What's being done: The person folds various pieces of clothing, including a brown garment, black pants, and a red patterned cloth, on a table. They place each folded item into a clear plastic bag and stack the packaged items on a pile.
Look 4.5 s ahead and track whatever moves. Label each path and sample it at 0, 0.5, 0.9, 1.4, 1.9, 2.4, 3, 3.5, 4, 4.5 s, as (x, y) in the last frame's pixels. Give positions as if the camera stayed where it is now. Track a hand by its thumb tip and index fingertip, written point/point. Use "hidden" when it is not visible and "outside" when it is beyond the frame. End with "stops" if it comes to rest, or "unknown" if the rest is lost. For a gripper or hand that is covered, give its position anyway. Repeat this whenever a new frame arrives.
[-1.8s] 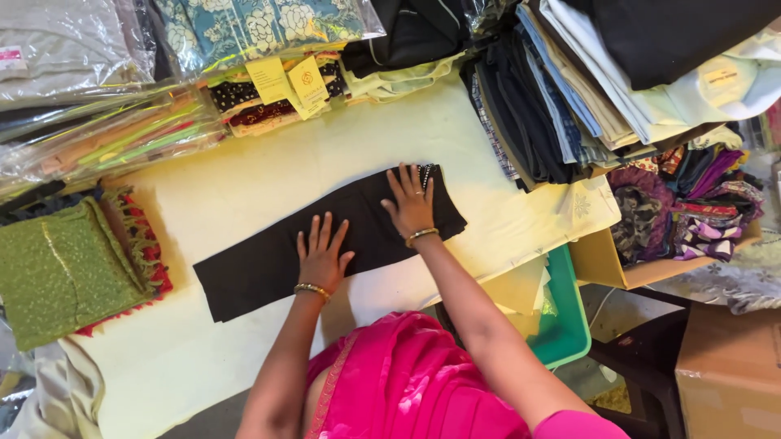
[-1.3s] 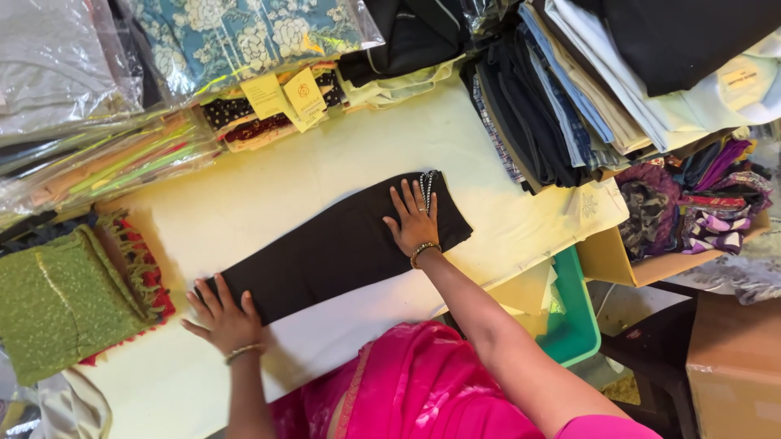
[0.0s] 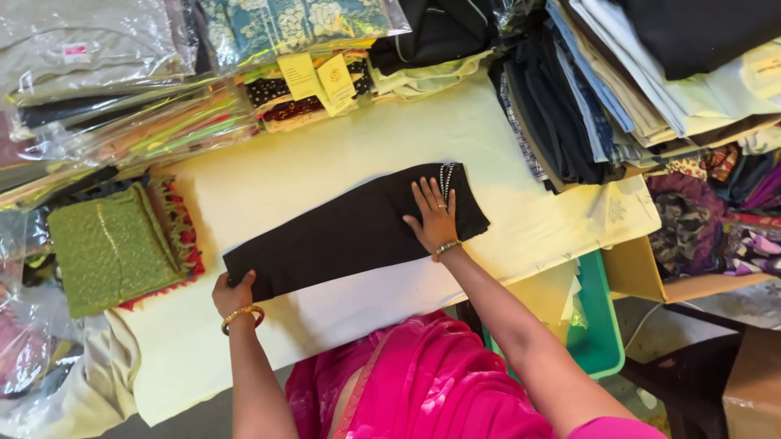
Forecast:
black pants: (360, 232) (392, 223) (395, 223) (375, 232) (396, 220) (405, 221) (398, 221) (398, 221) (410, 215) (407, 217)
left hand: (253, 272)/(230, 272) (378, 244)/(363, 226) (333, 253)/(305, 242) (323, 257)/(308, 242) (404, 248)/(401, 234) (376, 249)/(376, 232) (404, 250)/(404, 219) (402, 250)/(401, 220) (400, 338)/(414, 311) (359, 324)/(360, 319)
right hand: (406, 215)/(415, 183) (388, 236)/(393, 213) (386, 244)/(387, 218) (403, 242)/(401, 228) (423, 219)/(429, 212) (438, 214)/(445, 194) (409, 232)/(413, 200) (410, 232)/(415, 199) (437, 213)/(451, 195) (426, 213)/(430, 197)

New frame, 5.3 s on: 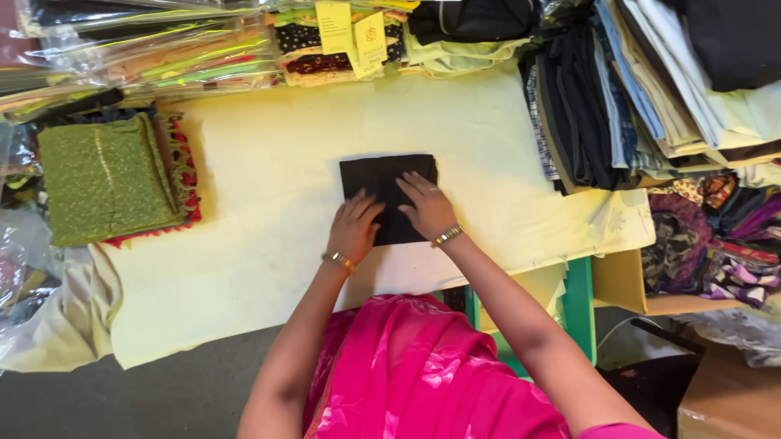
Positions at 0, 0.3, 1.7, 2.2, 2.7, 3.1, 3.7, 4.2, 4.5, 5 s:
black pants: (389, 198) (392, 192) (392, 192) (392, 192) (392, 192) (392, 192) (392, 192) (389, 180) (410, 181) (572, 137)
clear plastic bag: hidden hidden outside outside outside outside outside outside (238, 250) (385, 189)
left hand: (373, 228)/(379, 209) (386, 241)/(375, 174) (466, 327)/(485, 316) unknown
right hand: (402, 212)/(399, 181) (404, 210)/(415, 170) (395, 217)/(396, 186) (395, 212)/(394, 181) (393, 211)/(392, 178) (394, 209)/(393, 174) (385, 235)/(391, 192) (412, 214)/(387, 192) (430, 204)/(432, 192) (556, 183)/(562, 171)

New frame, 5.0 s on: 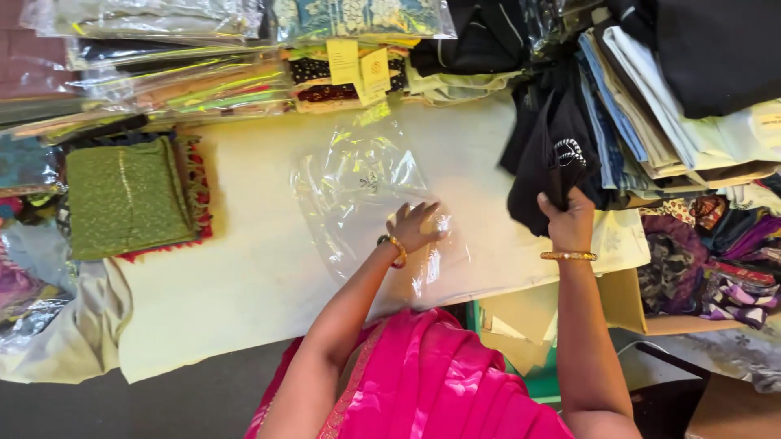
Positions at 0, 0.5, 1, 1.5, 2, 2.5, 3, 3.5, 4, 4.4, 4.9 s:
black pants: (549, 152) (380, 216) (365, 219) (365, 219) (357, 206) (376, 219) (355, 207) (345, 206) (336, 206) (335, 195) (380, 184)
clear plastic bag: (378, 207) (371, 224) (353, 210) (343, 213) (342, 207) (342, 207) (342, 207) (342, 207) (342, 207) (342, 207) (333, 199)
left hand: (443, 237)/(435, 203) (281, 210)/(283, 204) (286, 162)/(279, 162) (253, 173)/(245, 170) (316, 205)/(311, 189) (356, 217)/(360, 199) (325, 203)/(312, 183) (328, 224)/(292, 221) (352, 229)/(325, 229) (348, 212)/(330, 212) (378, 269)/(374, 249)
right hand: (537, 197)/(542, 185) (402, 260)/(384, 231) (367, 154)/(372, 128) (369, 155)/(368, 132) (381, 205)/(393, 172) (387, 218)/(405, 176) (394, 213)/(399, 193) (380, 212)/(390, 188) (374, 221)/(364, 189) (362, 239)/(348, 204) (408, 223)/(399, 191)

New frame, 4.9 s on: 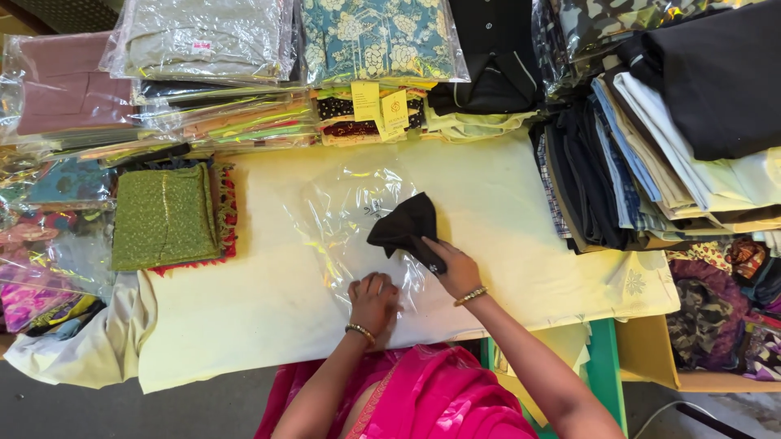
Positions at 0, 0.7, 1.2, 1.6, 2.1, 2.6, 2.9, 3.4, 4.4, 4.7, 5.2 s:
black pants: (406, 229) (433, 247) (437, 245) (464, 239) (473, 245) (404, 289) (402, 266) (401, 251) (394, 235) (404, 247) (397, 248)
clear plastic bag: (361, 240) (362, 236) (363, 233) (357, 235) (351, 235) (347, 221) (366, 234) (399, 231) (432, 258) (427, 266) (417, 263)
left hand: (399, 312)/(396, 291) (412, 306)/(410, 288) (419, 316)/(425, 295) (402, 287)/(402, 285) (393, 276)/(393, 279) (385, 258)/(385, 255) (417, 286)/(431, 268) (455, 310)/(472, 296) (491, 342)/(516, 314) (388, 261)/(397, 249) (359, 260)/(327, 250)
right hand: (431, 269)/(424, 237) (461, 294)/(454, 259) (465, 293)/(460, 256) (485, 286)/(481, 254) (480, 289)/(488, 266) (444, 320)/(424, 292) (436, 307)/(427, 279) (431, 287)/(426, 261) (419, 281)/(418, 245) (417, 302)/(417, 264) (397, 304)/(397, 270)

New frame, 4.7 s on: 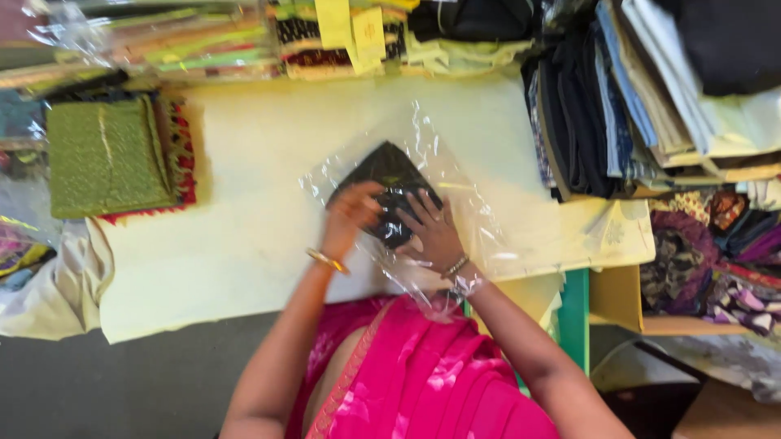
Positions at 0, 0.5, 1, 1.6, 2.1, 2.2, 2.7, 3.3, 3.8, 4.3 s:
black pants: (386, 189) (378, 191) (366, 180) (347, 171) (328, 171) (326, 169) (306, 172) (317, 171) (320, 175) (349, 219)
clear plastic bag: (409, 210) (399, 207) (390, 196) (377, 193) (369, 194) (369, 192) (359, 189) (369, 193) (348, 176) (364, 215)
left hand: (366, 204)/(376, 191) (338, 202)/(303, 192) (353, 223)/(320, 203) (359, 255)/(340, 231) (358, 257)/(347, 234) (358, 257)/(347, 233) (353, 259)/(346, 236) (337, 242)/(338, 240) (291, 231)/(283, 231) (295, 194)/(284, 199)
right hand: (397, 247)/(398, 207) (376, 249)/(376, 214) (362, 235)/(362, 197) (348, 222)/(346, 187) (348, 217)/(334, 187) (353, 214)/(335, 190) (352, 193)/(328, 188) (496, 165)/(491, 158) (419, 164)/(429, 160) (416, 156)/(421, 156)

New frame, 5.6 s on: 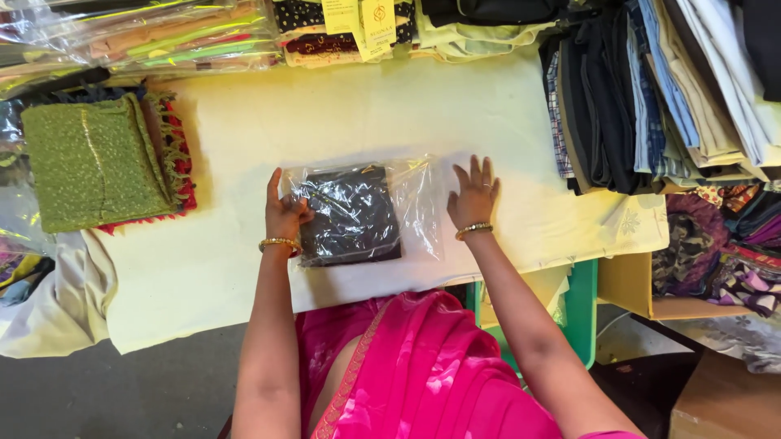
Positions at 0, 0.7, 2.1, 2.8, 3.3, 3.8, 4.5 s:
black pants: (349, 215) (348, 218) (355, 214) (355, 214) (401, 175) (398, 176) (386, 159)
clear plastic bag: (364, 212) (364, 216) (364, 215) (362, 213) (405, 171) (399, 147) (385, 168)
left hand: (305, 201)/(279, 172) (299, 203)/(295, 178) (344, 223)/(317, 194) (355, 207)/(336, 177) (373, 158)/(358, 129) (354, 136)/(351, 140) (356, 215)/(345, 214)
right hand: (446, 195)/(452, 168) (429, 207)/(425, 205) (379, 215)/(384, 181) (408, 240)/(439, 201) (444, 171)/(449, 124) (451, 149)/(461, 128) (434, 209)/(436, 208)

